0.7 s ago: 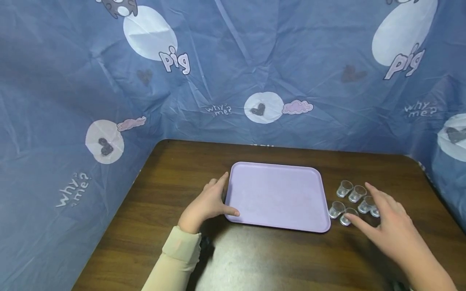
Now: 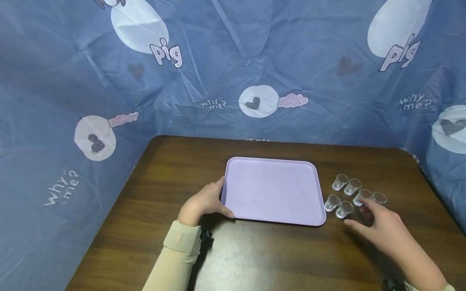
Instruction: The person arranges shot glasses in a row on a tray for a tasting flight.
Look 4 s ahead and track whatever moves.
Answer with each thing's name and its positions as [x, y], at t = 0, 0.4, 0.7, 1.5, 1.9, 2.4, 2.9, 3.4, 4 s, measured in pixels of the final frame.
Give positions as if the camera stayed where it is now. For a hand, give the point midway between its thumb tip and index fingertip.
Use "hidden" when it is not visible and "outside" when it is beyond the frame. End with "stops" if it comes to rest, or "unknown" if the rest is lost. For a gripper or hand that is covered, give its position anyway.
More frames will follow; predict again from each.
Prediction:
clear shot glass: [344, 210] [345, 210] [345, 209] [355, 201] [334, 191] [298, 182] [266, 178] [247, 178] [239, 180]
right hand: [343, 207] [335, 205] [333, 204] [344, 198] [325, 188] [290, 182] [260, 179] [243, 178] [235, 179]

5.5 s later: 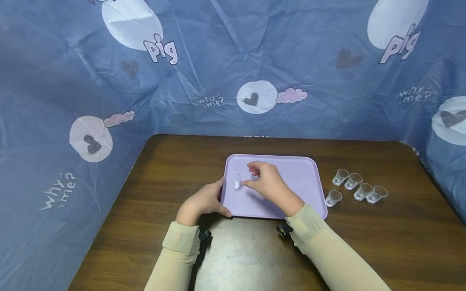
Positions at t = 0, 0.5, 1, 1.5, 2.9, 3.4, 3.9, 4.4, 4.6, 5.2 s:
clear shot glass: [333, 198] [333, 198] [333, 198] [333, 198] [334, 198] [335, 196] [323, 188] [295, 184] [286, 183] [262, 181]
right hand: [243, 173] [266, 170] [298, 172] [321, 181] [325, 197] [327, 195] [314, 187] [289, 183] [280, 183] [258, 182]

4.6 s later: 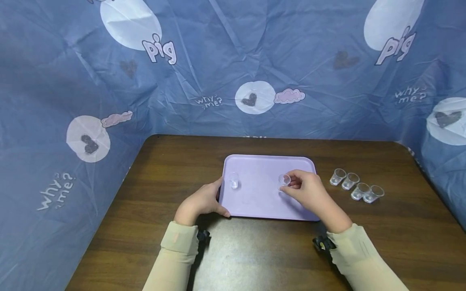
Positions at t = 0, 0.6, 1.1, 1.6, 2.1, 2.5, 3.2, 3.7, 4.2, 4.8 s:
clear shot glass: [284, 183] [261, 181] [252, 180] stops
right hand: [278, 182] [256, 181] [248, 179] [246, 181] [245, 181] [248, 180] [260, 176] [282, 173] [304, 169] [337, 169]

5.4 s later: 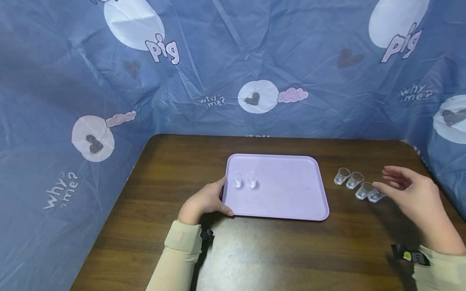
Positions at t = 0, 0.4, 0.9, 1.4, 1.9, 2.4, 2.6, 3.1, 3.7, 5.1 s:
clear shot glass: [377, 194] [377, 194] [377, 194] [378, 194] [379, 194] [387, 190] [390, 188] [384, 182] [368, 178] [308, 179]
right hand: [369, 174] [374, 182] [372, 189] [369, 192] [369, 191] [378, 188] [381, 186] [375, 180] [359, 176] [302, 178]

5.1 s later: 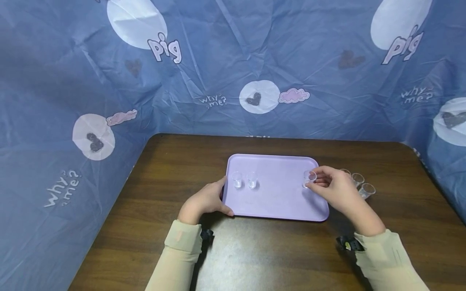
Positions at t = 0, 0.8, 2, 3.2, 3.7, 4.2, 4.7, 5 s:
clear shot glass: [309, 179] [279, 181] [268, 182] stops
right hand: [303, 179] [274, 180] [264, 181] [281, 174] [297, 170] [316, 169] [337, 169] [349, 171]

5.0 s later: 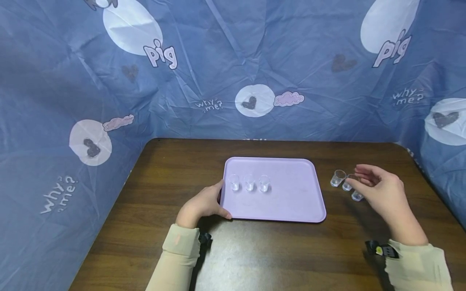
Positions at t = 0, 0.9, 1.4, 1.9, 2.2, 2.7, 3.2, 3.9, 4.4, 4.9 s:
clear shot glass: [359, 195] [359, 195] [361, 193] [362, 193] [361, 193] [360, 191] [348, 186] [312, 181] [296, 182] [287, 183]
right hand: [343, 172] [355, 186] [354, 191] [353, 191] [352, 192] [351, 189] [339, 184] [305, 180] [291, 180] [283, 182]

